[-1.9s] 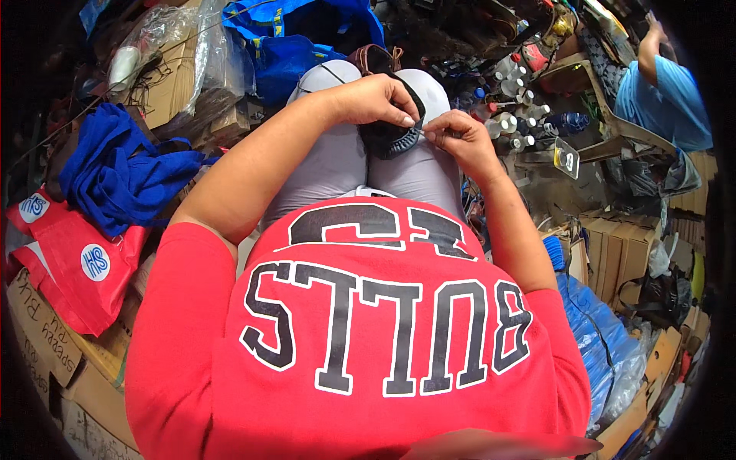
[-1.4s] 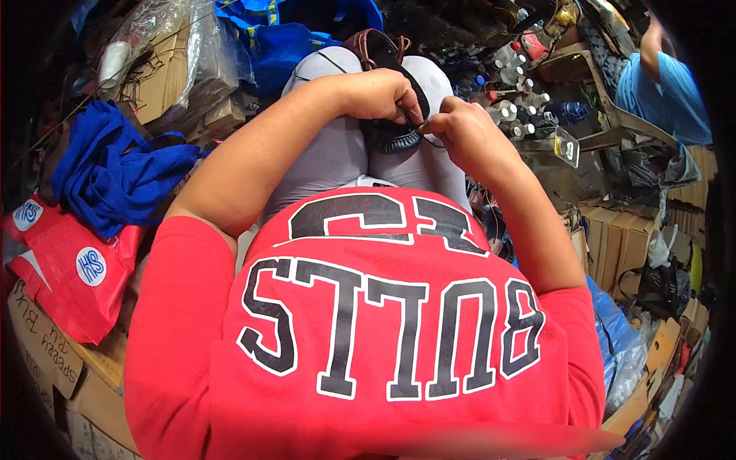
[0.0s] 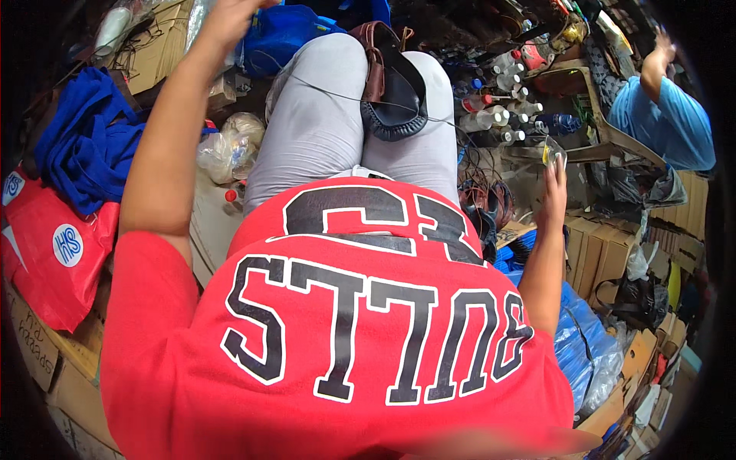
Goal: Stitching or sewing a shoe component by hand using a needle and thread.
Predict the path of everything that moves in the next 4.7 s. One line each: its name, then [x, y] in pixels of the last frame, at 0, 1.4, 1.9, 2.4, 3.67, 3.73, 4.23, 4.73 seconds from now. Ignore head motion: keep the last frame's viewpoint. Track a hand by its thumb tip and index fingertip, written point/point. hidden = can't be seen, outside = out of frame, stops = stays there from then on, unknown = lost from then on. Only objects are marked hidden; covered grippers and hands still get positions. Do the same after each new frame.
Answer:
black and brown leather shoe upper: [392, 86] [412, 65] [398, 64] [399, 62] [393, 83] stops
needle with black thread: [430, 120] [429, 80] [429, 80] [429, 80] [427, 104] stops
left hand: outside [394, 54]/[409, 44] [345, 70]/[351, 63] [400, 125]/[404, 105] [420, 91]/[422, 86] [420, 91]/[423, 87] [418, 92]/[423, 89] [409, 99]/[422, 96]
right hand: [548, 165]/[550, 157] [424, 106]/[430, 124] [425, 96]/[430, 114] [421, 98]/[428, 106] [448, 112]/[440, 101] [446, 111]/[439, 101] [448, 108]/[441, 100] [444, 112]/[434, 106]

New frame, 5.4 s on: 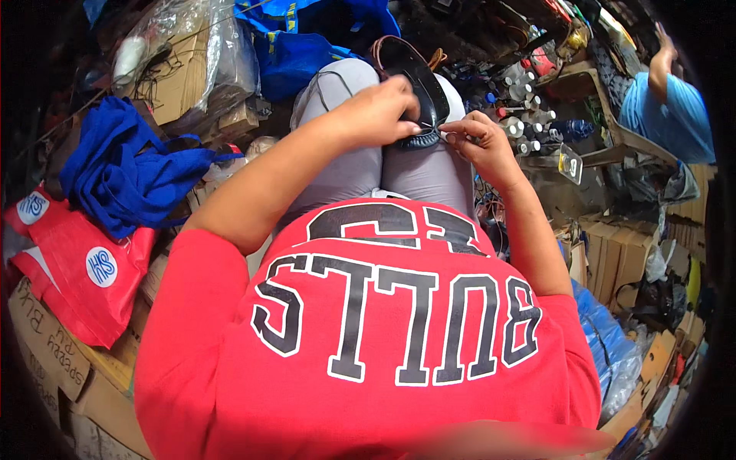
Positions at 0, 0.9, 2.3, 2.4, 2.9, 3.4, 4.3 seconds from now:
needle with black thread: [435, 128] [415, 123] [436, 130] [436, 129] [432, 131] [452, 134] [429, 124]
right hand: [449, 142]/[442, 131] [453, 150]/[442, 136] [463, 147]/[439, 131] [457, 147]/[439, 132] [441, 135]/[438, 129] [455, 141]/[456, 135] [451, 137]/[445, 137]

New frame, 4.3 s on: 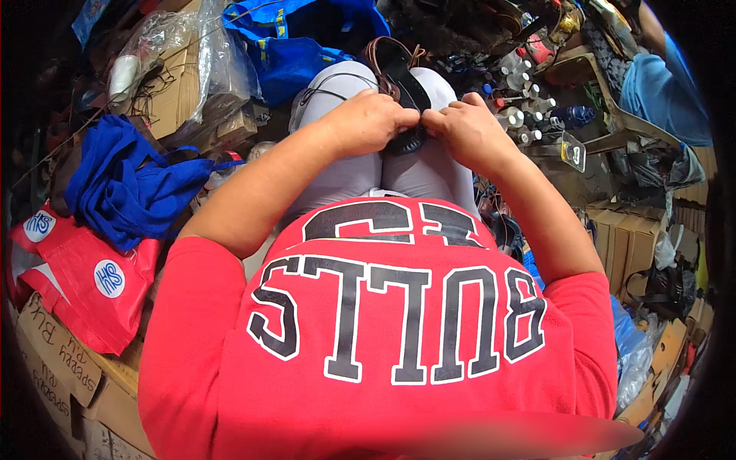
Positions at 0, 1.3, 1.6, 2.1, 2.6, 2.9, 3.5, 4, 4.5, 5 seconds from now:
black and brown leather shoe upper: [404, 94] [399, 99] [402, 119] [402, 118] [399, 119] [400, 120] [396, 128] [405, 115] stops
needle with black thread: [421, 120] [439, 136] [440, 108] [452, 134] [438, 127] [435, 128] [433, 138] [438, 153] [451, 154] [312, 115]
left hand: [397, 127]/[398, 127] [190, 79]/[189, 62] [418, 122]/[427, 105] [421, 125]/[421, 118] [415, 123]/[419, 118] [416, 125]/[422, 119] [402, 138]/[423, 132] [355, 151]/[357, 134] [347, 51]/[334, 92] [309, 48]/[311, 60]
right hand: [445, 132]/[439, 132] [538, 200]/[538, 192] [450, 121]/[445, 113] [487, 143]/[482, 138] [448, 131]/[443, 126] [444, 134]/[437, 128] [445, 142]/[433, 140] [562, 176]/[551, 169] [530, 218]/[535, 232] [545, 149]/[547, 128]

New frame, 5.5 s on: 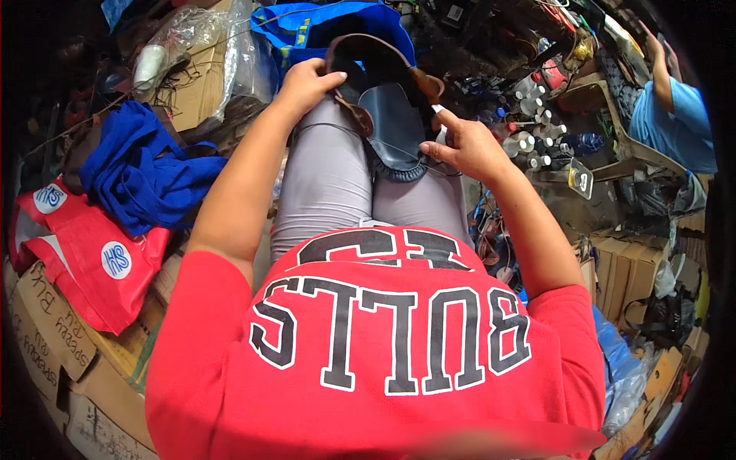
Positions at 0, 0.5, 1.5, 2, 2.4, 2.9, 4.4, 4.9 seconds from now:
black and brown leather shoe upper: [388, 110] [379, 98] [411, 134] [406, 136] [406, 137] [416, 135] [419, 115] [421, 117]
needle with black thread: [331, 127] [331, 127] [457, 166] [458, 161] [457, 163] [458, 160] [440, 152] [439, 153]
left hand: [346, 77]/[336, 77] [340, 73]/[329, 66] [438, 142]/[442, 130] [432, 142]/[439, 139] [431, 142]/[439, 140] [441, 146]/[452, 145] [406, 143]/[419, 141] [409, 145]/[421, 144]
right hand: [426, 151]/[436, 133] [411, 152]/[427, 158] [457, 175]/[473, 181] [471, 164]/[460, 150] [468, 164]/[456, 152] [473, 165]/[461, 153] [475, 163]/[447, 150] [470, 164]/[444, 151]

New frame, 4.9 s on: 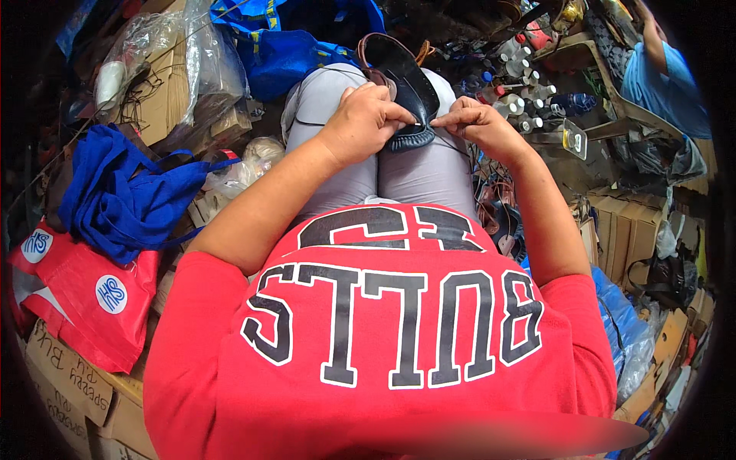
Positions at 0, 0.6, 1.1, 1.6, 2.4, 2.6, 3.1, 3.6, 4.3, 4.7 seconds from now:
needle with black thread: [427, 124] [428, 121] [422, 141] [441, 137] [452, 129] [449, 125] [437, 135] [425, 137] [429, 117] [449, 119]
left hand: [395, 122]/[408, 120] [399, 128]/[401, 117] [404, 139]/[407, 135] [391, 136]/[395, 135] [408, 135]/[409, 135] [403, 137]/[407, 136] [347, 133]/[356, 132] [429, 209]/[424, 213] [95, 125]/[88, 129] [384, 99]/[397, 80]
right hand: [463, 136]/[434, 125] [438, 131]/[430, 118] [435, 148]/[429, 138] [449, 145]/[454, 140] [481, 110]/[484, 106] [473, 116]/[474, 108] [469, 140]/[467, 140] [471, 124]/[463, 136] [591, 244]/[591, 240] [509, 152]/[506, 142]

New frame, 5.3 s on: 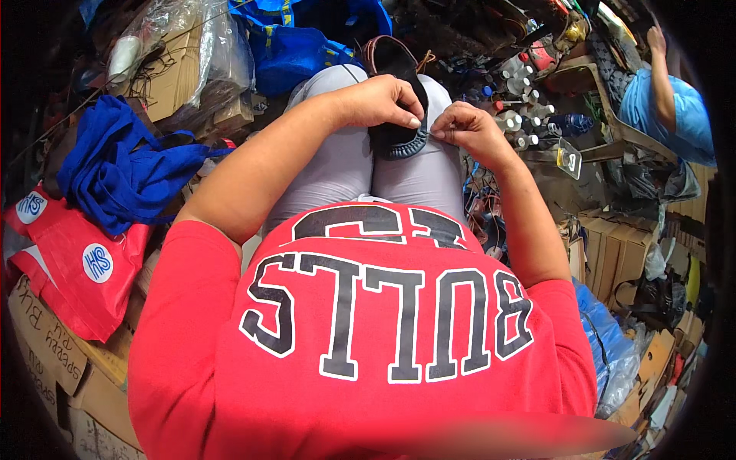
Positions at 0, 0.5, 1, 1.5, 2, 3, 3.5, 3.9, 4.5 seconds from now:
black and brown leather shoe upper: [399, 122] [398, 121] [395, 123] [396, 101] [396, 101] [401, 91] [400, 92] [406, 99] [399, 111]
needle with black thread: [430, 133] [427, 137] [419, 133] [443, 128] [438, 135] [345, 110] [395, 126] [437, 144] [444, 139]
left hand: [415, 127]/[414, 122] [409, 133]/[425, 130] [402, 137]/[418, 126] [361, 114]/[362, 108] [318, 52]/[316, 79] [365, 70]/[354, 59] [411, 117]/[411, 110] [430, 133]/[428, 119] [421, 119]/[428, 116]
right hand: [438, 136]/[436, 131] [445, 153]/[431, 137] [429, 142]/[421, 134] [609, 166]/[598, 143] [524, 188]/[532, 199] [414, 131]/[432, 138] [422, 130]/[441, 123] [438, 153]/[454, 163] [461, 146]/[454, 132]

